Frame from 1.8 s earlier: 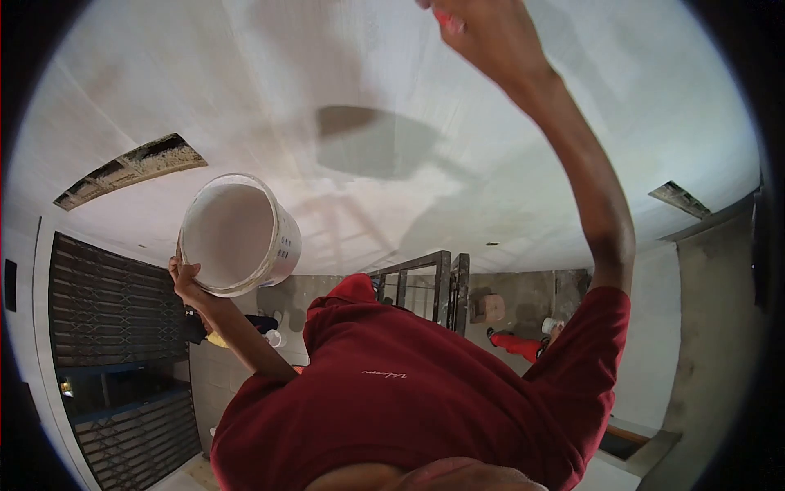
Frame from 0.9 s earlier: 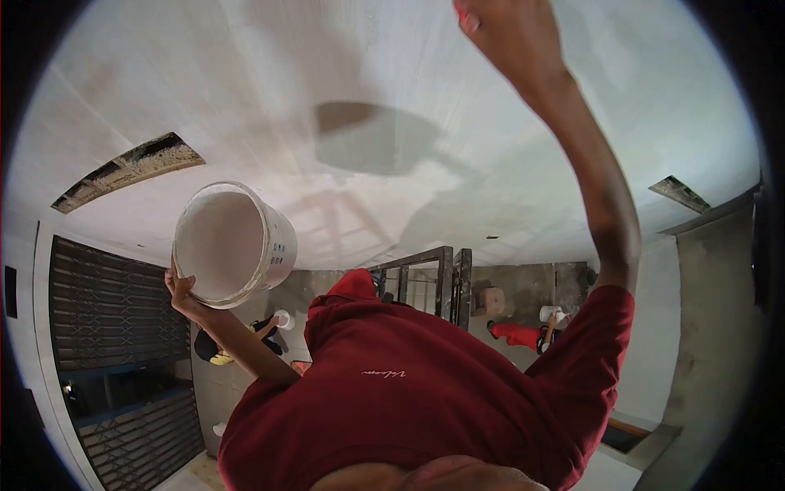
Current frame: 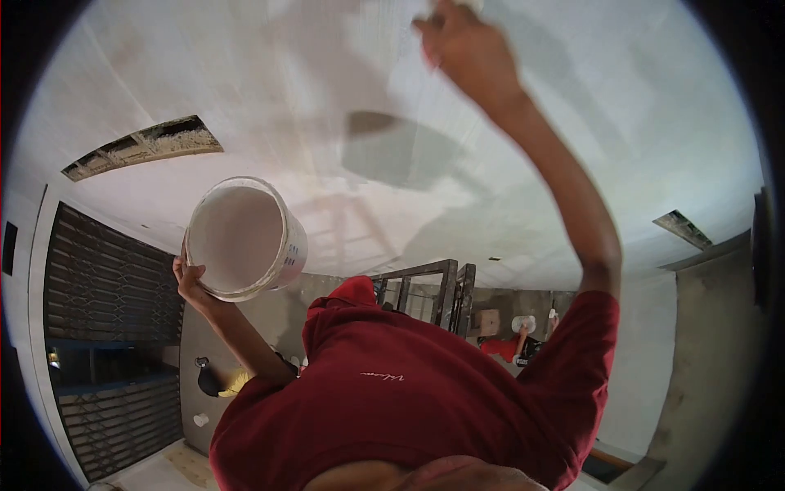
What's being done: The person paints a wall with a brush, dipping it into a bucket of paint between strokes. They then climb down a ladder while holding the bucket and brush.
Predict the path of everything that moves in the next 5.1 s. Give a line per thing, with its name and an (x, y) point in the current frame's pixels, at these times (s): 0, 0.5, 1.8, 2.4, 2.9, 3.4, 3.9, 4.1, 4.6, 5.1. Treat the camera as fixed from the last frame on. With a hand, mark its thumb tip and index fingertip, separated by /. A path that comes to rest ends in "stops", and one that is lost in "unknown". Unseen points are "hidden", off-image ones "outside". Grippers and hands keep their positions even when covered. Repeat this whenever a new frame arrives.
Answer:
white paint bucket: (243, 239) (250, 235) (277, 222) (284, 218) (302, 215) (335, 223) (409, 235) (415, 237) (409, 217) (374, 187)
wide paintbrush: (451, 7) (409, 133) hidden (393, 166) (438, 107) (475, 177) (480, 227) (471, 200) (485, 79) (478, 102)
left hand: (195, 267)/(186, 252) (200, 263)/(191, 246) (221, 242)/(215, 221) (227, 236)/(216, 216) (244, 224)/(235, 202) (281, 223)/(269, 200) (367, 223)/(360, 194) (367, 225)/(358, 197) (356, 214)/(345, 189) (318, 188)/(310, 166)
right hand: (431, 51)/(431, 41) (416, 147)/(411, 148) unknown

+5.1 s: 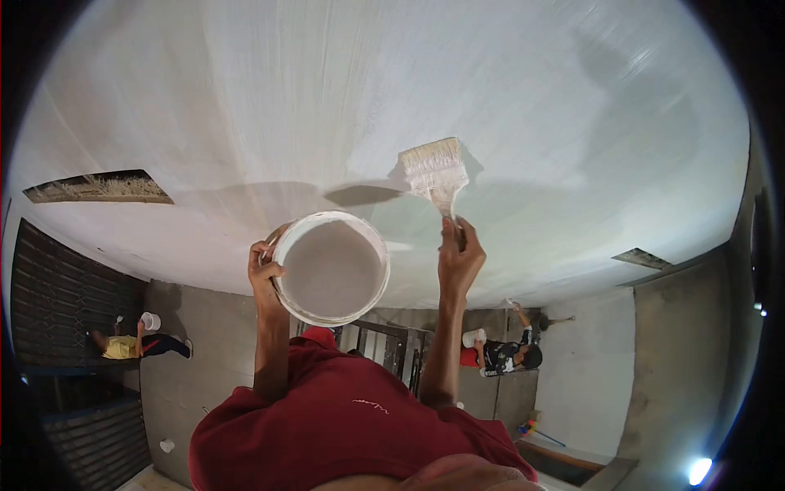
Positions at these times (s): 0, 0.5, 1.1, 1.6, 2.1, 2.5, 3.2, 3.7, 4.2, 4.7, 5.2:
white paint bucket: (331, 269) (282, 264) (259, 296) (221, 348) (231, 378) (245, 399) (243, 384) (243, 397) (243, 406) (240, 394) (240, 402)
wide paintbrush: (438, 179) (435, 157) (378, 228) (391, 144) (369, 217) (378, 182) (368, 158) (339, 254) (389, 144) (345, 244) (375, 163)
left hand: (278, 271)/(268, 246) (234, 275)/(222, 255) (212, 307)/(196, 285) (178, 325)/(180, 323) (200, 363)/(202, 371) (221, 393)/(225, 399) (219, 384)/(221, 390) (222, 398)/(225, 404) (222, 405)/(225, 411) (222, 399)/(225, 405) (220, 395)/(223, 401)
right hand: (448, 223)/(451, 223) (427, 202)/(415, 210) (376, 245)/(367, 267) (382, 181)/(369, 205) (370, 242)/(359, 262) (374, 203)/(361, 228) (359, 189)/(350, 219) (334, 257)/(329, 276) (379, 175)/(364, 208) (342, 252)/(337, 275) (372, 190)/(359, 220)

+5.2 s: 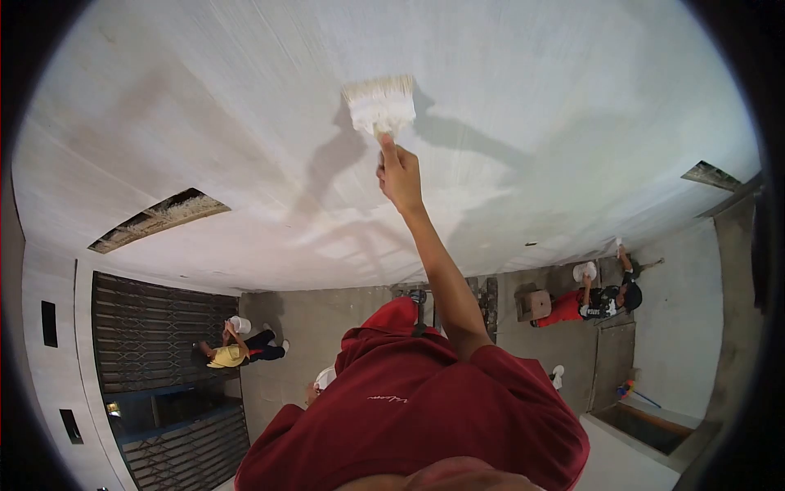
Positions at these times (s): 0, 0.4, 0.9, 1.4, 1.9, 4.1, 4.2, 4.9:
white paint bucket: (325, 381) (329, 378) (331, 377) (330, 370) (329, 364) (336, 358) stops
wide paintbrush: (381, 112) (406, 214) hidden outside (394, 94) hidden hidden (407, 64)
left hand: (304, 377)/(308, 382) (306, 362)/(309, 367) (305, 349)/(309, 354) unknown
right hand: (385, 138)/(385, 171) (405, 226)/(404, 251) unknown

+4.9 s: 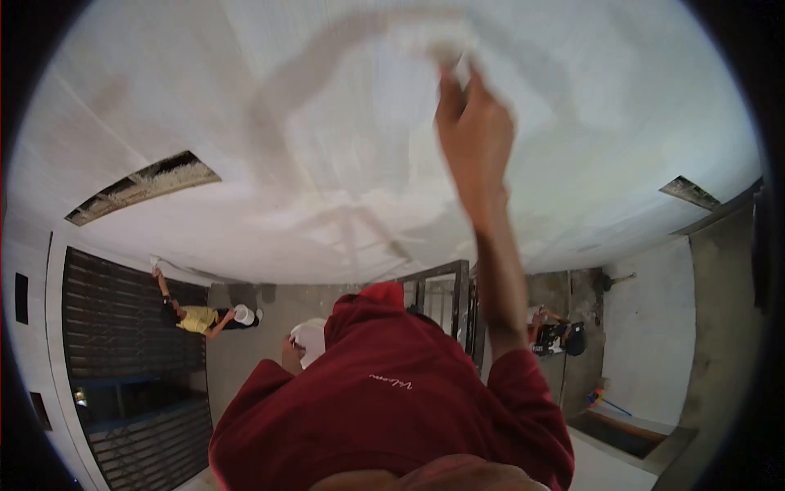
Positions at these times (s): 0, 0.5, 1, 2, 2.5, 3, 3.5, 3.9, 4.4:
white paint bucket: (308, 339) (309, 347) (307, 350) (299, 359) (307, 355) (299, 367) (296, 332) (313, 300) hidden
wide paintbrush: (439, 44) (407, 135) (407, 101) (473, 217) (521, 266) (523, 269) (523, 269) (523, 269) (519, 276)
left hand: (287, 333)/(292, 338) (291, 340)/(296, 345) (291, 345)/(296, 352) (282, 352)/(289, 356) (279, 361)/(283, 369) (270, 364)/(274, 372) (276, 330)/(279, 336) (298, 294)/(300, 301) (375, 227)/(374, 231)
right hand: (445, 78)/(452, 73) (406, 160)/(408, 171) (402, 143)/(402, 150) (468, 252)/(475, 252) (504, 286)/(510, 292) (505, 286)/(508, 297) (506, 288)/(504, 294) (506, 293)/(503, 302) (504, 296)/(506, 303)

